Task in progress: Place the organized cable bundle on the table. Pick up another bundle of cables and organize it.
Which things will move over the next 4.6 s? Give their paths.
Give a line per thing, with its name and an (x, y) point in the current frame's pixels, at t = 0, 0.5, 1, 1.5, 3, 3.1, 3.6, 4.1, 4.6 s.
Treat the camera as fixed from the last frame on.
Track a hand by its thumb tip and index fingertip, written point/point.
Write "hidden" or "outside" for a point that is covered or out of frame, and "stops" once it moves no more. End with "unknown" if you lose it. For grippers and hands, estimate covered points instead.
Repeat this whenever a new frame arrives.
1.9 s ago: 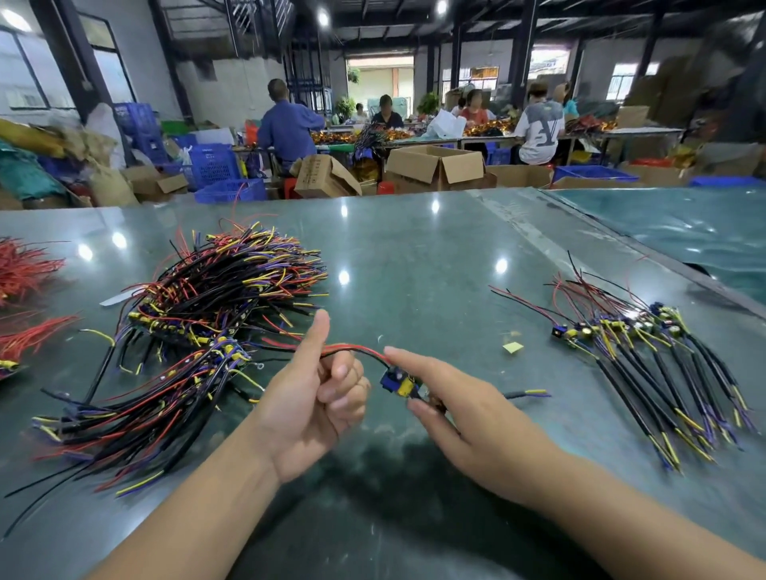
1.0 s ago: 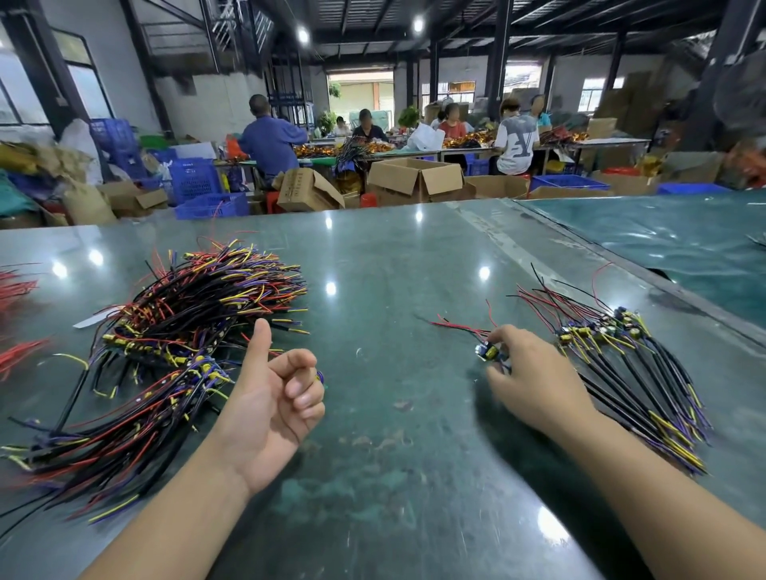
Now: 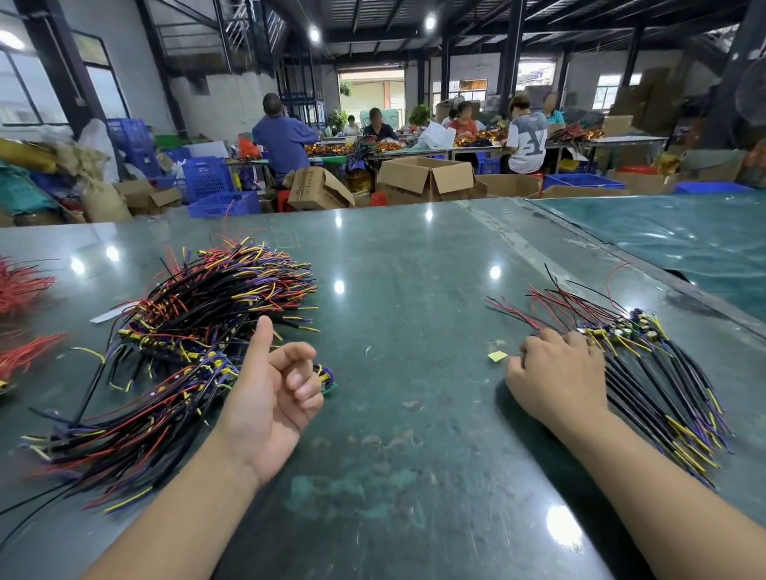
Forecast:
single cable assembly with blue and yellow circuit board: (323, 378) (322, 379) (342, 368) (419, 396) (381, 379) (374, 375) (387, 374) (400, 392) (383, 385)
left hand: (265, 314)/(311, 355) (308, 376)/(321, 362) (339, 382)/(349, 384) (394, 406)/(418, 387) (365, 366)/(362, 368) (357, 363)/(356, 362) (368, 373)/(379, 358) (379, 378)/(393, 385) (350, 362)/(375, 371)
right hand: (519, 352)/(527, 351) (519, 350)/(532, 332) (440, 384)/(422, 363) (428, 379)/(421, 387) (416, 371)/(417, 368) (416, 376)/(416, 372) (411, 367)/(424, 374) (427, 367)/(440, 380) (416, 381)/(432, 390)

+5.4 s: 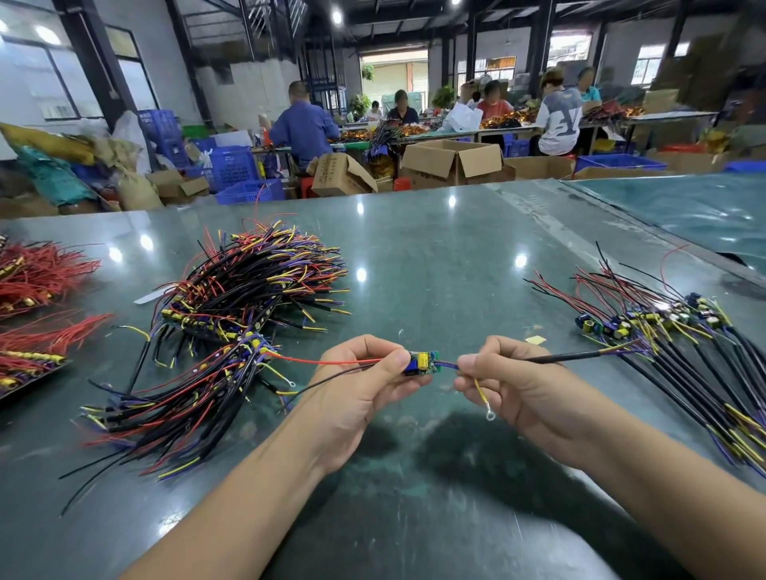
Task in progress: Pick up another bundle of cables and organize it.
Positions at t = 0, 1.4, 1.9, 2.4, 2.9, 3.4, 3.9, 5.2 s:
single cable assembly with blue and yellow circuit board: (419, 362) (401, 346) (400, 351) (399, 360) (403, 368) (396, 377) (397, 381) (433, 354)
left hand: (408, 357)/(401, 358) (420, 357)/(409, 323) (442, 389)/(422, 327) (416, 373)/(424, 348) (423, 382)/(430, 362) (424, 391)/(419, 376) (442, 404)/(426, 379) (388, 336)/(417, 341)
right hand: (462, 367)/(487, 370) (469, 347)/(484, 353) (463, 355)/(473, 361) (464, 359)/(476, 368) (446, 370)/(441, 381) (446, 359)/(439, 400) (441, 383)/(445, 419) (458, 347)/(489, 404)

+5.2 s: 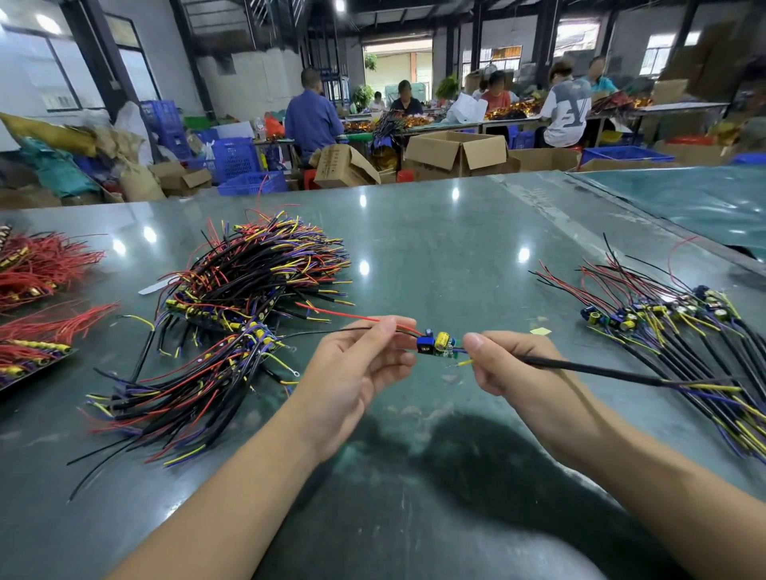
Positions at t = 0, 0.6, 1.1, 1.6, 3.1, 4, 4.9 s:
single cable assembly with blue and yellow circuit board: (437, 343) (436, 350) (441, 353) (442, 331) (353, 334) (370, 327) (457, 341)
left hand: (392, 326)/(421, 330) (327, 298)/(352, 316) (316, 291)/(334, 302) (430, 343)/(436, 339) (370, 329)/(362, 321) (344, 307)/(370, 308) (384, 321)/(415, 320)
right hand: (462, 337)/(493, 393) (465, 340)/(489, 391) (458, 340)/(491, 393) (467, 335)/(478, 386) (511, 302)/(484, 307) (517, 297)/(514, 303) (456, 351)/(441, 337)

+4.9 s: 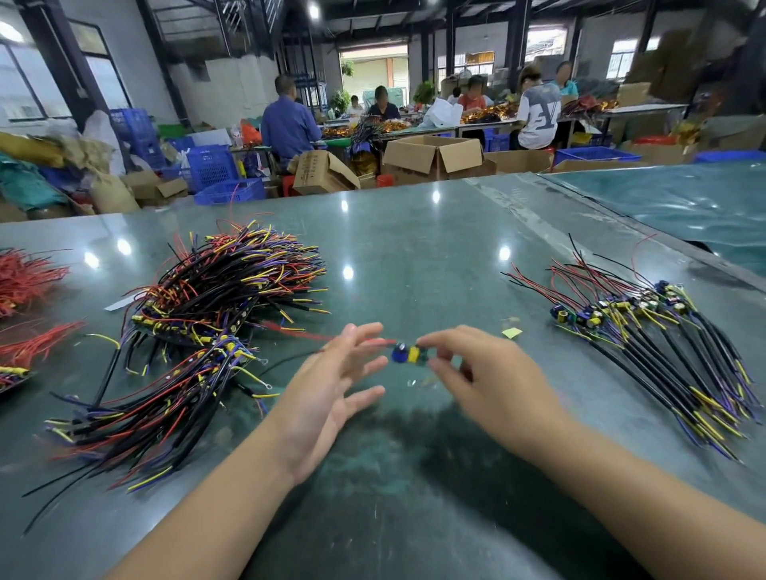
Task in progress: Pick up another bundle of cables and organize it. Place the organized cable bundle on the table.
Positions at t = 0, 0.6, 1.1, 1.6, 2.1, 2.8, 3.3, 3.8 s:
single cable assembly with blue and yellow circuit board: (410, 354) (546, 320) (538, 326) (532, 320) stops
bundle of multicolored cables on joined circuit boards: (180, 386) (180, 386) (152, 402) (156, 391) (295, 378) (403, 334) (408, 321) (373, 358)
left hand: (354, 331)/(386, 328) (353, 339)/(354, 324) (251, 353)/(254, 318) (247, 349)/(247, 317) (379, 394)/(399, 362) (395, 364)/(403, 344) (346, 318)/(383, 350) (385, 352)/(413, 350)
right hand: (429, 357)/(413, 343) (576, 322)/(564, 319) (539, 334)/(520, 330) (493, 343)/(470, 346) (434, 354)/(415, 356) (451, 342)/(442, 335) (462, 339)/(458, 311) (437, 348)/(426, 331)

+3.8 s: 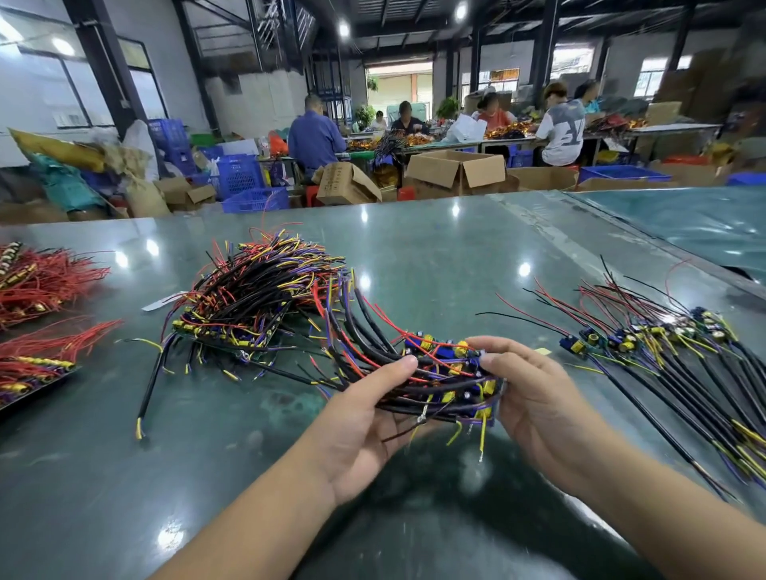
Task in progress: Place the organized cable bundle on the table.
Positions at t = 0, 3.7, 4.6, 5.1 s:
bundle of multicolored cables on joined circuit boards: (413, 373) (416, 401) (419, 387) (278, 350)
strip of three circuit boards with red and black cables: (481, 383) (479, 394) (480, 388) (497, 369)
right hand: (469, 365)/(459, 348) (480, 379)/(461, 379) (483, 373)/(453, 373) (501, 347)/(497, 355)

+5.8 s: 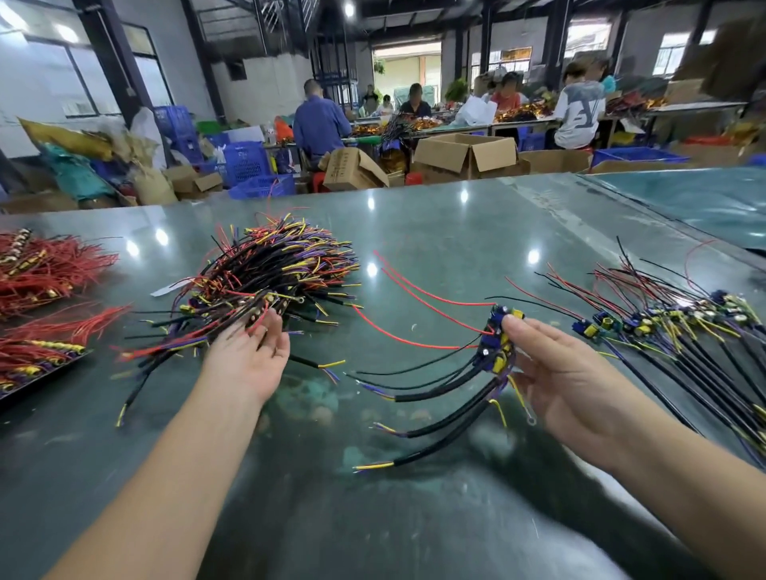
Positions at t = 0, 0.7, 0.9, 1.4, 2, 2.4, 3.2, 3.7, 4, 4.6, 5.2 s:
bundle of multicolored cables on joined circuit boards: (227, 322) (242, 370) stops
strip of three circuit boards with red and black cables: (497, 342) (512, 325) (509, 321) (448, 354) (449, 359) (446, 360) (437, 359) (439, 363) (437, 363) (438, 360) (438, 367)
left hand: (253, 322)/(273, 302) (273, 289)/(344, 292) (319, 277)/(405, 306) (446, 353)/(439, 353) (433, 356)/(444, 357) (430, 357)/(445, 357) (443, 377)/(443, 355) (444, 369)/(439, 354) (440, 375)/(440, 362) stops
right hand: (503, 325)/(489, 328) (525, 318)/(527, 325) (520, 326)/(524, 332) (468, 370)/(475, 364) (470, 360)/(449, 358) (469, 356)/(448, 353) (466, 366)/(450, 358) (462, 374)/(450, 367) (462, 379)/(450, 376) (460, 376)/(447, 362) (466, 380)/(449, 373)

